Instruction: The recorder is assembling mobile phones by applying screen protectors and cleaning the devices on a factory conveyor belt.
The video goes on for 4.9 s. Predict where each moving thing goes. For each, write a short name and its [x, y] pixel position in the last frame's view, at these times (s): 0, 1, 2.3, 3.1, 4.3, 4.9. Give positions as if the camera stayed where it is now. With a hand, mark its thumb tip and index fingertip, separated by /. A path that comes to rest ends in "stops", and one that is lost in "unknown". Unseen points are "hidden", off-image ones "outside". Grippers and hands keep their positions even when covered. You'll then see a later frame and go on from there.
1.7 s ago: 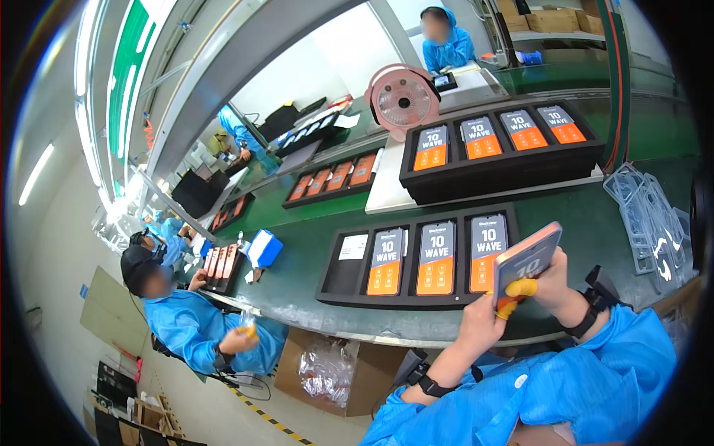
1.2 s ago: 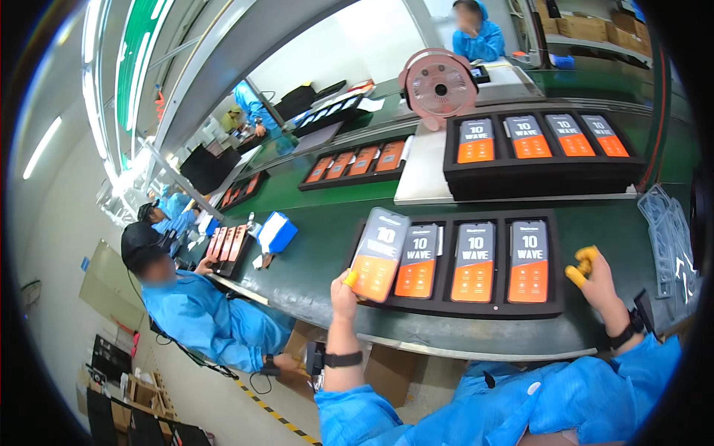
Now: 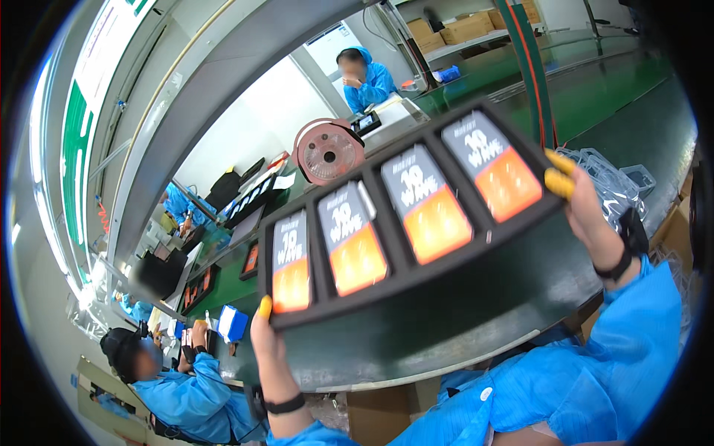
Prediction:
phone with 10 WAVE screen film: [290, 262] [373, 186] [347, 278] [347, 414] hidden hidden
black foam phone tray: [396, 220] [429, 160] [431, 223] [388, 352] hidden hidden
left hand: [263, 300]/[269, 293] [311, 249]/[304, 248] [329, 333]/[343, 319] outside/[339, 428] unknown
right hand: [547, 173]/[542, 153] [495, 222]/[491, 224] [559, 201]/[550, 198] [449, 231]/[445, 241] unknown

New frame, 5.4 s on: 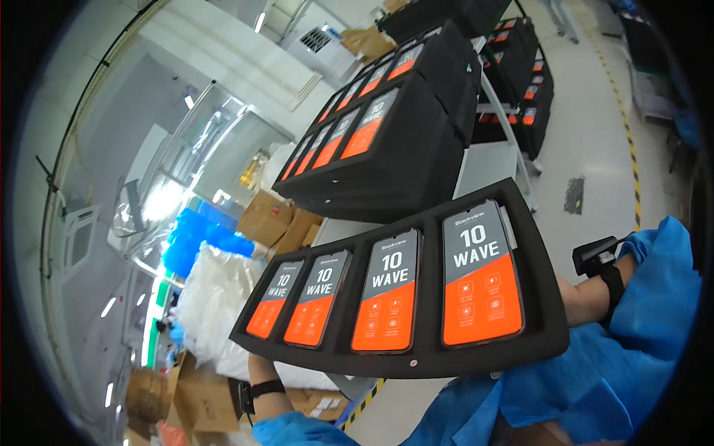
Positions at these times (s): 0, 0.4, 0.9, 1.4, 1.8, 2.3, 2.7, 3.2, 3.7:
phone with 10 WAVE screen film: [274, 299] [293, 259] [279, 248] hidden hidden hidden hidden hidden hidden
black foam phone tray: [363, 294] [351, 272] [312, 257] hidden hidden hidden hidden hidden hidden
left hand: [232, 319]/[241, 309] [285, 295]/[292, 287] [277, 294]/[283, 285] [582, 183]/[593, 169] unknown
right hand: [519, 266]/[492, 293] [461, 288]/[437, 294] [496, 307]/[497, 303] [597, 238]/[586, 223] unknown

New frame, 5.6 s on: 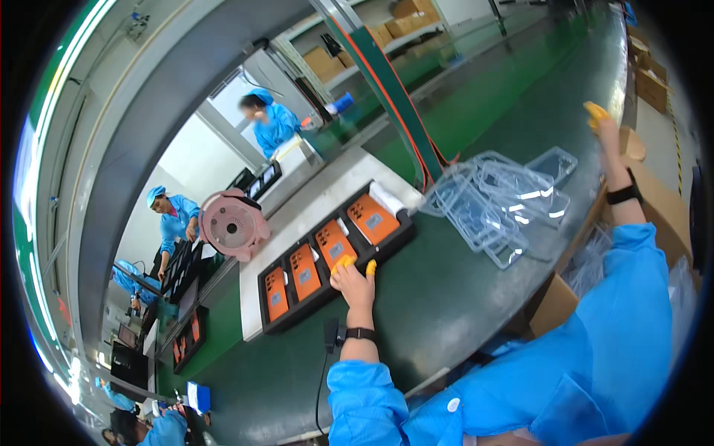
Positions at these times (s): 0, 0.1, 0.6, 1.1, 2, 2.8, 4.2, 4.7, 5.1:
black foam tray of orange phones: [326, 256] [319, 264] [320, 272] [321, 266] stops
orange smartphone: [276, 293] [270, 302] [271, 301] [271, 301] [272, 293] [269, 302] [417, 344] [368, 322] [366, 316]
clear phone case: hidden hidden hidden hidden [439, 198] [423, 200] [424, 340] [374, 318] [371, 315]
left hand: [372, 266]/[351, 260] [371, 275]/[343, 267] [411, 330]/[461, 304] [359, 286]/[336, 273] [285, 296]/[275, 301] [263, 312]/[262, 315] [420, 368]/[385, 340] [385, 353]/[341, 314] [370, 330]/[361, 323]
right hand: [595, 116]/[588, 108] [534, 132]/[522, 122] [399, 305]/[390, 296] [457, 251]/[450, 233] [495, 198]/[494, 179] [432, 203]/[430, 193] [447, 348]/[423, 321] [390, 339]/[381, 285] [390, 333]/[387, 281]

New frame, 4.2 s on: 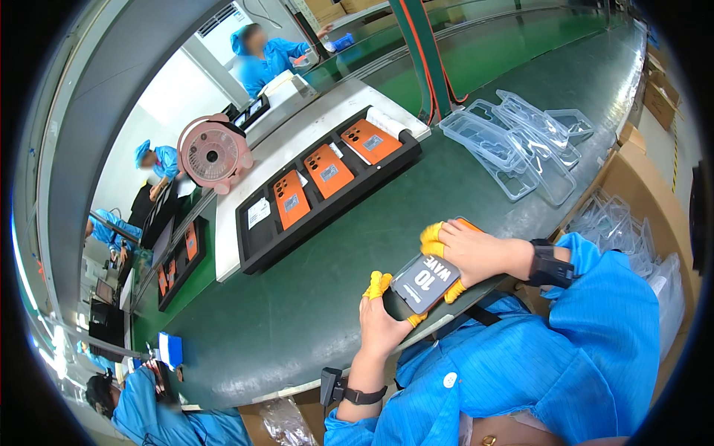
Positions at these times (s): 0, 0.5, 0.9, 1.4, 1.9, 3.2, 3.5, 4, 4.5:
orange smartphone: [432, 275] [384, 236] [376, 233] [379, 240] [382, 227] [259, 214] stops
clear phone case: [432, 275] [383, 239] [378, 237] [380, 242] [387, 225] [259, 214] stops
clear phone case: [480, 137] [480, 137] [480, 137] [480, 137] [480, 137] [480, 137] [464, 120] [402, 279] [419, 280]
left hand: [417, 312]/[381, 276] [387, 288]/[337, 238] [367, 261]/[357, 252] [359, 264]/[349, 254] [414, 268]/[406, 249] [348, 266]/[332, 251] [348, 263]/[334, 249] [301, 217]/[286, 219] [270, 207]/[274, 208]
right hand: [451, 291]/[428, 256] [391, 273]/[388, 206] [391, 266]/[391, 205] [388, 254]/[403, 219] [396, 233]/[394, 219] [454, 155]/[462, 136] [465, 145]/[478, 135] [431, 288]/[425, 269] [417, 238]/[415, 232]

